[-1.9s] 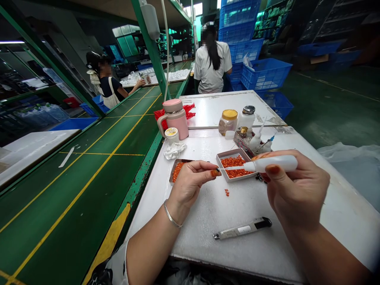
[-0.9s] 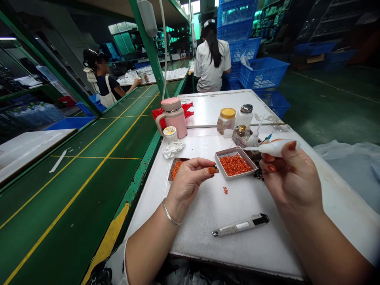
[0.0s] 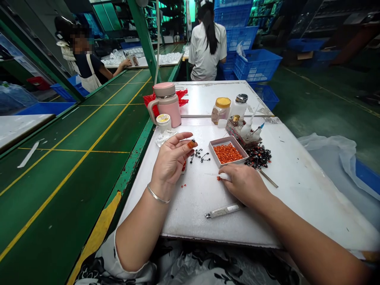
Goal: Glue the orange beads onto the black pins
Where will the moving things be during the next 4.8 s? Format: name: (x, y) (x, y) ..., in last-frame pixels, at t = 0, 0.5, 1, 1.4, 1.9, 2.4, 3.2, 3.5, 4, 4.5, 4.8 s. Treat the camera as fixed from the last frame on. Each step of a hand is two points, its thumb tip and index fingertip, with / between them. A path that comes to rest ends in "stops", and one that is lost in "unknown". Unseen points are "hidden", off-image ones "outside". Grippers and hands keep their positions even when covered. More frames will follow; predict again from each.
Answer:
white glue bottle: (224, 176) (228, 174) (234, 166) (214, 180) (211, 184) (229, 161) (239, 153) (238, 154) (236, 154) stops
small black pin: (194, 142) (199, 145) (207, 150) (184, 136) (182, 136) (193, 142) (217, 159) (218, 160) (217, 161) stops
left hand: (196, 143)/(190, 134) (202, 147)/(197, 140) (207, 152)/(204, 147) (185, 138)/(180, 134) (184, 139)/(178, 134) (195, 144)/(191, 139) (218, 161)/(216, 157) (218, 161)/(218, 160) (218, 162)/(219, 161) (214, 159)/(219, 160) (213, 159)/(219, 159)
right hand: (227, 177)/(220, 176) (223, 175)/(220, 175) (223, 171)/(222, 175) (219, 180)/(211, 180) (217, 182)/(212, 182) (215, 164)/(215, 168) (219, 158)/(221, 162) (219, 159)/(221, 164) (218, 158)/(221, 163) (216, 157)/(218, 163) (216, 155)/(218, 161)

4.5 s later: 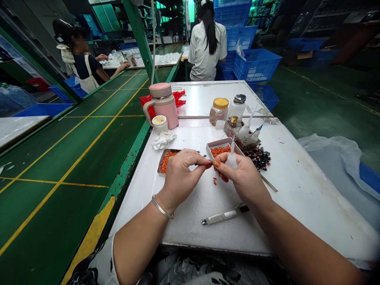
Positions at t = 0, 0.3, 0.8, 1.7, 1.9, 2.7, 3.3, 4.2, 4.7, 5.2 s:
white glue bottle: (232, 159) (232, 160) (236, 164) (240, 168) (241, 168) (242, 169) (230, 182) (233, 184) (242, 173) (241, 173)
left hand: (210, 163)/(215, 164) (209, 163)/(215, 163) (211, 162)/(212, 160) (212, 163)/(213, 161) (213, 163)/(213, 161) (214, 163)/(210, 154) (212, 163)/(207, 151) (212, 163)/(207, 151) (215, 165)/(210, 152) (215, 166)/(211, 153)
right hand: (212, 161)/(214, 167) (212, 159)/(214, 165) (214, 160)/(213, 162) (217, 161)/(215, 161) (217, 161)/(215, 160) (219, 161)/(217, 157) (213, 168)/(206, 163) (216, 169)/(209, 163) (218, 164)/(216, 160) (218, 165)/(216, 165)

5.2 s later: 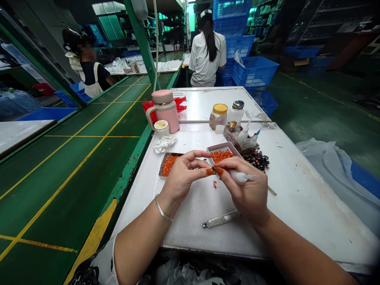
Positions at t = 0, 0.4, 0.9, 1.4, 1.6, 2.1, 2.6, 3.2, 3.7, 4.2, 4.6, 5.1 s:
white glue bottle: (239, 177) (240, 176) (238, 174) (238, 177) (238, 177) (284, 152) (275, 155) (261, 160) (236, 152) (260, 157) (265, 161) (262, 162)
left hand: (215, 170)/(211, 157) (215, 170)/(211, 156) (215, 167)/(213, 156) (217, 169)/(214, 157) (217, 169)/(215, 157) (204, 158)/(202, 151) (202, 164)/(206, 166) (211, 167)/(211, 165) (212, 162)/(217, 164) (212, 162)/(217, 167) stops
right hand: (217, 169)/(215, 168) (218, 168)/(215, 166) (215, 167)/(213, 167) (217, 168)/(216, 172) (215, 169)/(213, 168) (260, 152)/(259, 153) (260, 154)/(255, 150) (243, 158)/(240, 155) (231, 154)/(224, 144) (247, 158)/(251, 150) (257, 160)/(255, 154) (253, 161)/(251, 156)

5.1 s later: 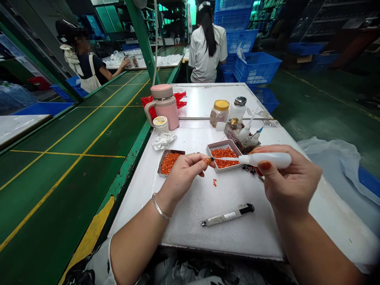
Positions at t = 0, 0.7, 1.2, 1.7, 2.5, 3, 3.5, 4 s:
white glue bottle: (266, 160) (267, 161) (266, 161) (268, 162) (267, 162) (268, 163) (273, 148) (211, 182)
small black pin: (212, 159) (212, 160) (212, 159) (212, 159) (212, 159) (212, 160) (210, 157) (161, 132)
left hand: (212, 159)/(216, 167) (213, 160)/(217, 167) (212, 159)/(217, 167) (212, 159)/(217, 167) (213, 160)/(217, 167) (212, 160)/(217, 167) (210, 158)/(215, 165) (163, 135)/(166, 136)
right hand: (256, 159)/(254, 154) (259, 160)/(257, 156) (256, 159)/(257, 154) (259, 161)/(258, 156) (259, 160)/(258, 155) (259, 160)/(258, 155) (276, 146)/(271, 141) (198, 184)/(199, 187)

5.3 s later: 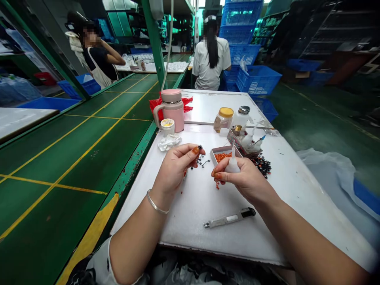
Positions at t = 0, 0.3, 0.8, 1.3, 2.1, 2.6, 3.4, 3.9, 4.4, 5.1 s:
white glue bottle: (233, 164) (244, 163) (246, 163) (248, 163) (244, 166) (244, 166) (208, 185) (206, 187) (248, 163) (243, 165)
small black pin: (200, 147) (215, 160) (224, 168) (224, 169) (223, 169) (222, 169) (184, 137) (185, 137) (217, 162) (223, 169)
left hand: (201, 149)/(205, 153) (217, 160)/(220, 167) (225, 168)/(228, 174) (223, 169)/(226, 175) (218, 169)/(222, 173) (218, 169)/(222, 173) (186, 138)/(189, 141) (187, 139)/(189, 141) (217, 162)/(219, 168) (221, 169)/(223, 175)
right hand: (214, 175)/(214, 172) (223, 173)/(224, 171) (227, 172)/(228, 170) (229, 169)/(228, 170) (225, 167)/(225, 171) (224, 167)/(225, 171) (212, 185)/(204, 184) (213, 186)/(207, 185) (228, 165)/(228, 167) (227, 167)/(227, 170)

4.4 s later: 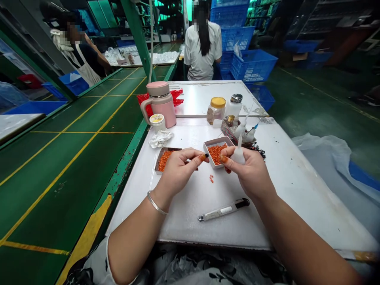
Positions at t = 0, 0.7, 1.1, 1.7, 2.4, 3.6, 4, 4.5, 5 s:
white glue bottle: (238, 154) (234, 157) (234, 157) (233, 158) (237, 158) (235, 171) (236, 169) stops
small black pin: (207, 156) (214, 162) stops
left hand: (206, 156)/(209, 161) (212, 163)/(215, 169) (211, 163)/(215, 169) (211, 163)/(215, 169) (210, 160)/(215, 165) (214, 162)/(214, 168) (215, 162)/(218, 169) stops
right hand: (218, 158)/(219, 160) (218, 161)/(218, 163) (217, 161)/(217, 163) (215, 161)/(217, 163) (217, 158)/(216, 157) (221, 166)/(213, 158) stops

